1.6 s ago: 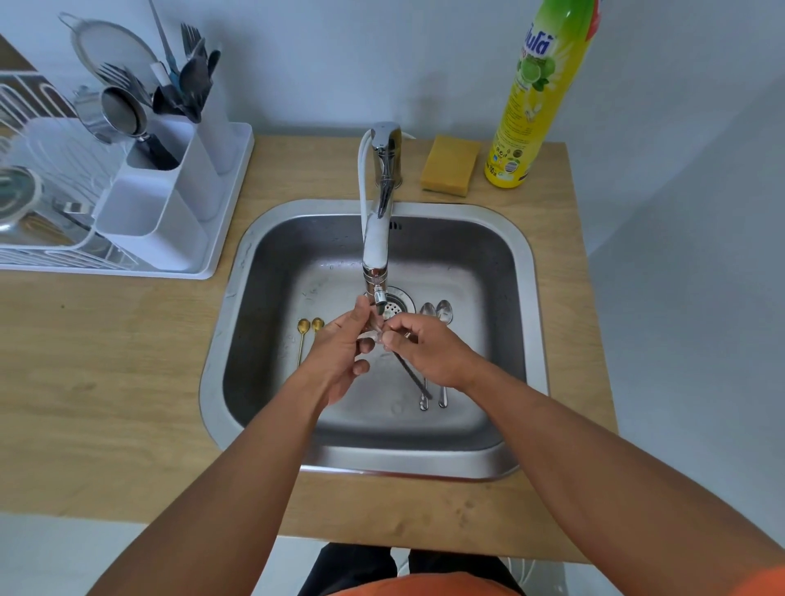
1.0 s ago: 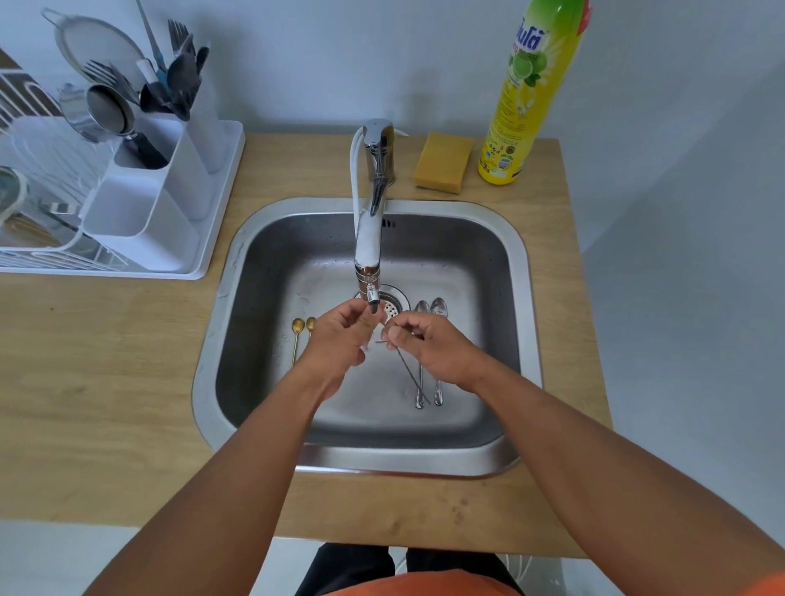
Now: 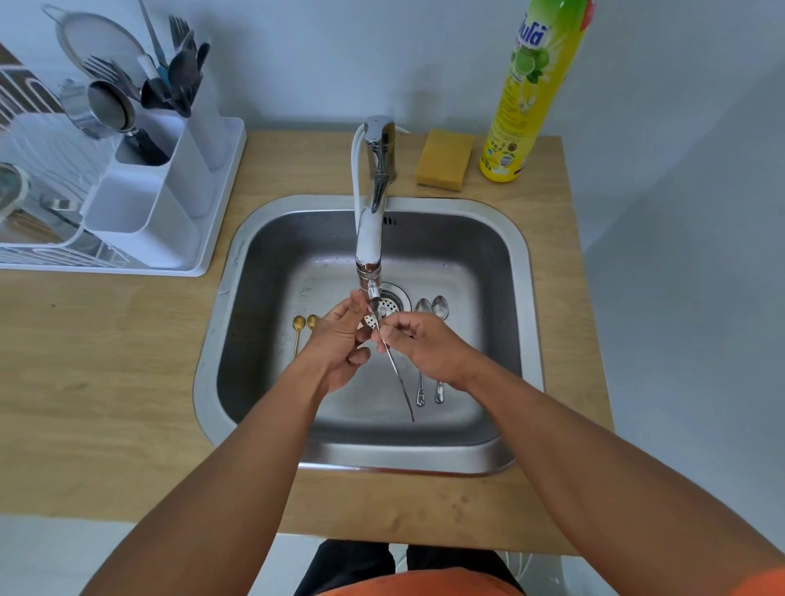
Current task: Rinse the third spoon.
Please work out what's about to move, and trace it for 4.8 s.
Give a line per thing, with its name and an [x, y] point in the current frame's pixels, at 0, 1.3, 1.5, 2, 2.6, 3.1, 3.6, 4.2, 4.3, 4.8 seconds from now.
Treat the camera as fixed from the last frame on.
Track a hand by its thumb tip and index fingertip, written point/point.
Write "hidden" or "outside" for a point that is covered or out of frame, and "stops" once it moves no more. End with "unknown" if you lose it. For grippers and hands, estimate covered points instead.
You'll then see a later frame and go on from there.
slim silver spoon: [390, 354] [374, 356] [370, 348] [373, 339] [377, 341] [379, 335] [381, 316] [379, 331] [380, 317] [397, 303]
left hand: [367, 292]/[376, 301] [372, 349]/[380, 370] [368, 347]/[372, 367] [365, 338]/[385, 353] [376, 338]/[383, 356] [374, 335]/[391, 355] [377, 314]/[390, 335] [382, 316]/[397, 329] [383, 312]/[400, 321] [377, 351]/[383, 357]
right hand: [382, 330]/[377, 343] [373, 331]/[371, 345] [378, 307]/[375, 314] [374, 318]/[372, 326] [381, 317]/[378, 323] [379, 305]/[381, 314] [386, 287]/[385, 291] [389, 305]/[386, 307] [389, 290]/[387, 293] [405, 279]/[398, 280]

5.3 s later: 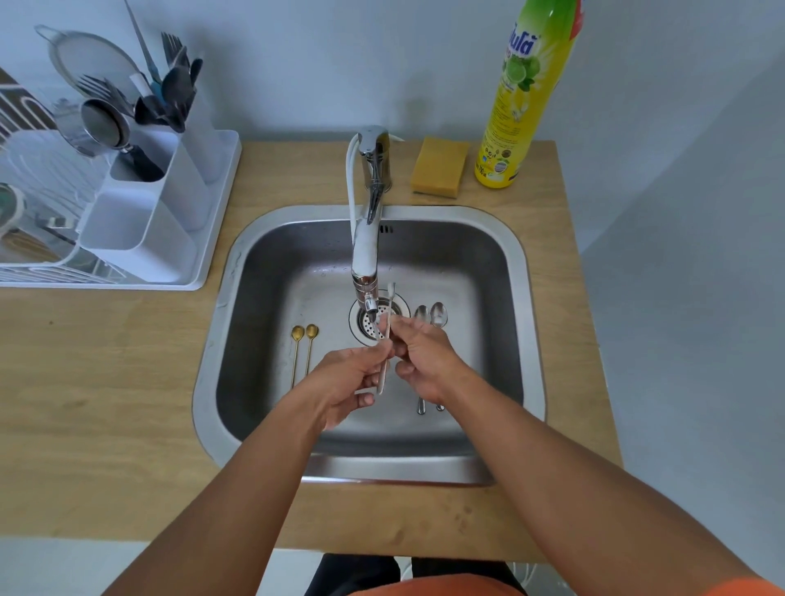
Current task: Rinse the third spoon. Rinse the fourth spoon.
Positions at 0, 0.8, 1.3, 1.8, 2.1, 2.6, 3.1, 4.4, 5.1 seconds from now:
slim silver spoon: [386, 338] [398, 362] [445, 352] [451, 356] stops
gold spoon with flower end: [308, 364] [308, 364] [308, 364] [308, 364] [308, 364] [308, 364] [310, 364] [397, 376] [406, 368]
left hand: [393, 341]/[395, 358] [394, 383]/[393, 391] [386, 387]/[379, 393] [370, 383]/[362, 388] [360, 377]/[350, 382] [309, 358]/[309, 364] [308, 357]/[298, 369] [377, 336]/[377, 337] [384, 332]/[385, 332]
right hand: [388, 322]/[378, 324] [400, 340]/[398, 349] [452, 338]/[444, 341] [463, 344]/[454, 350] [457, 342]/[457, 349] [445, 339]/[450, 344] [453, 345]/[454, 347] [385, 353]/[393, 365] [390, 346]/[397, 360]

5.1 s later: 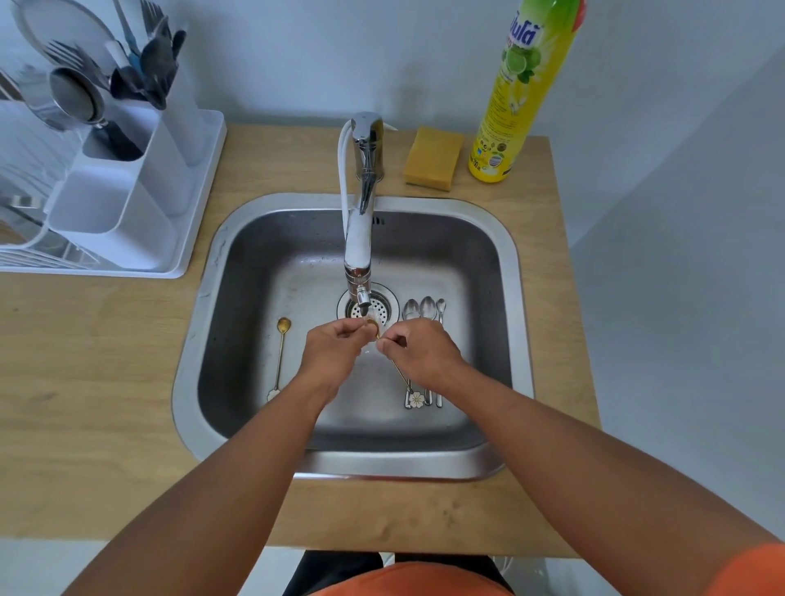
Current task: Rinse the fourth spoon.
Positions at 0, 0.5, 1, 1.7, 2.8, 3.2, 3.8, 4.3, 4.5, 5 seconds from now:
gold spoon with flower end: [395, 362] [396, 362] [395, 362] [390, 360] [379, 326] [370, 326] [365, 332] [366, 326] [365, 334] [366, 339]
left hand: [373, 326]/[375, 325] [373, 325]/[370, 325] [363, 309]/[376, 319] [360, 300]/[370, 321] [378, 342]/[386, 348] [376, 314]/[374, 328] [365, 327]/[371, 337] [358, 337]/[359, 352] [365, 352]/[362, 361] [370, 347]/[371, 360]
right hand: [380, 340]/[386, 354] [377, 339]/[386, 354] [379, 338]/[388, 358] [374, 335]/[377, 349] [379, 305]/[372, 320] [377, 303]/[369, 313] [371, 309]/[362, 318] [357, 328]/[352, 337] [369, 310]/[364, 313] [361, 321]/[351, 324]

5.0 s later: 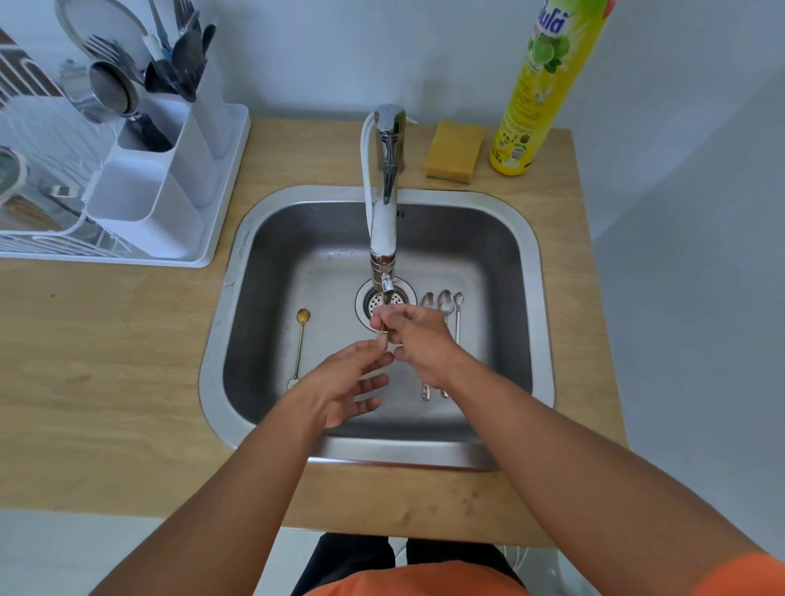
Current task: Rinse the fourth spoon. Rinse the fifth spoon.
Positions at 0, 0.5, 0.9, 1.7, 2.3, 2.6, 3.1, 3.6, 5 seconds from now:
gold spoon with flower end: [386, 329] [392, 327] [397, 323] [419, 351] [461, 343] stops
gold spoon with flower end: [299, 349] [299, 349] [299, 349] [299, 349] [299, 349] [298, 350] [303, 352] [362, 346] [402, 358]
left hand: [390, 337]/[390, 351] [392, 339]/[386, 349] [397, 345]/[404, 351] [386, 366]/[387, 383] [301, 345]/[292, 345] [294, 346]/[289, 348] [299, 348]/[296, 353] [357, 345]/[353, 356] [391, 309]/[387, 317]
right hand: [381, 312]/[371, 315] [383, 324]/[379, 335] [391, 307]/[390, 316] [418, 336]/[418, 349] [467, 333]/[467, 338] [468, 336]/[472, 341] [467, 335]/[471, 346] [413, 328]/[414, 341] [389, 334]/[389, 345]

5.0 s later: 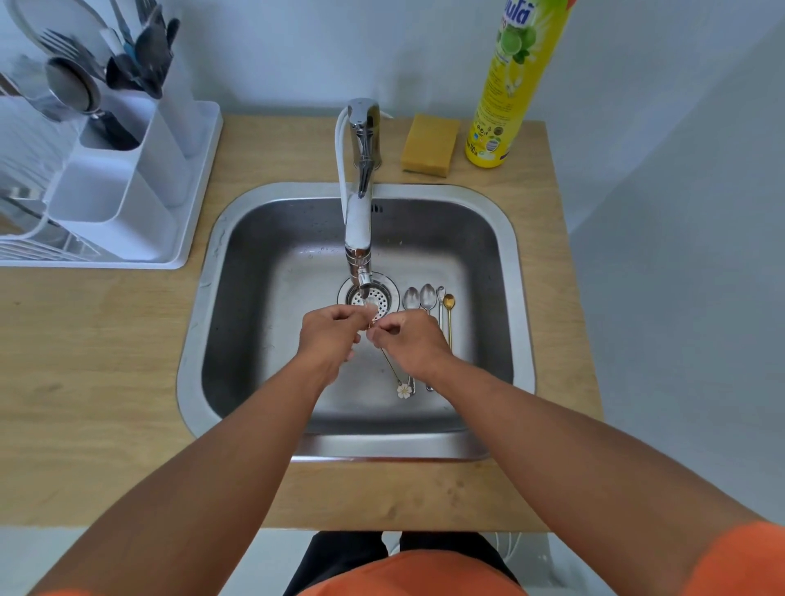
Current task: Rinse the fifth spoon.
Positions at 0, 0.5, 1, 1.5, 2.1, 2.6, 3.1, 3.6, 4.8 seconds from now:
gold spoon with flower end: [385, 353] [385, 350] [385, 348] [385, 349] [384, 351] [382, 352] [371, 344] [369, 325] [370, 325]
left hand: [373, 305]/[369, 313] [353, 317]/[362, 312] [354, 292]/[364, 311] [358, 300]/[368, 312] [361, 318]/[361, 312] [349, 311]/[360, 306] [352, 302]/[354, 308] [372, 331]/[375, 340] [368, 342]/[369, 350]
right hand: [371, 330]/[372, 341] [371, 326]/[368, 334] [370, 325]/[368, 335] [372, 329]/[369, 339] [374, 325]/[371, 339] [372, 326]/[370, 341] [368, 310]/[365, 326] [368, 293]/[364, 299] [363, 319]/[361, 328]

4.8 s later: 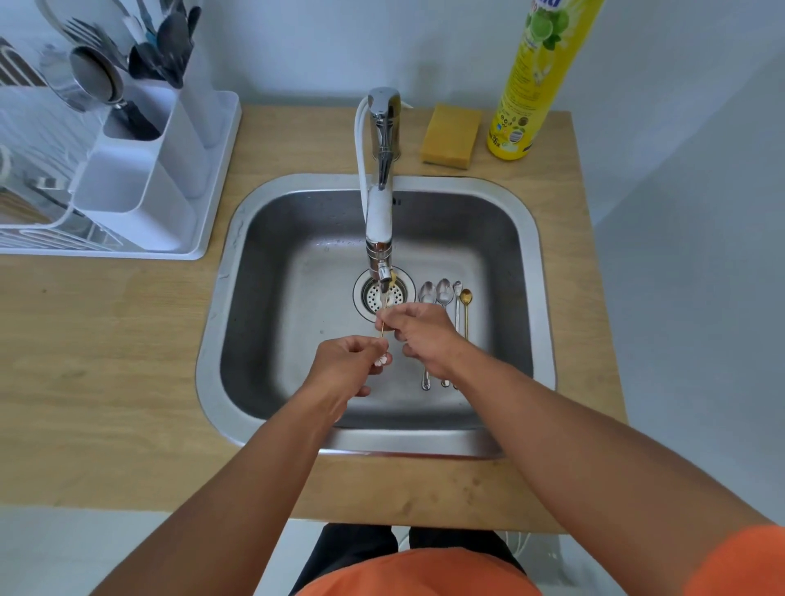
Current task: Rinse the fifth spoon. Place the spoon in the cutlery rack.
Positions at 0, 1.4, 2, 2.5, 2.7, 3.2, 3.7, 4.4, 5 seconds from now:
gold spoon with flower end: [386, 320] [389, 315] [384, 332] [404, 347] [428, 346] [472, 324] [472, 330] stops
left hand: [384, 336]/[385, 345] [372, 321]/[363, 326] [385, 359]/[386, 366] [379, 350]/[379, 360] [370, 342]/[368, 358] [361, 353]/[353, 367] [359, 353]/[349, 369] [308, 195]/[304, 209] [352, 149]/[384, 128]
right hand: [379, 313]/[377, 322] [373, 324]/[372, 326] [378, 320]/[379, 327] [399, 331]/[398, 337] [429, 331]/[429, 341] [480, 318]/[478, 317] [480, 321]/[477, 319] [441, 343]/[453, 344] [444, 348]/[452, 351]

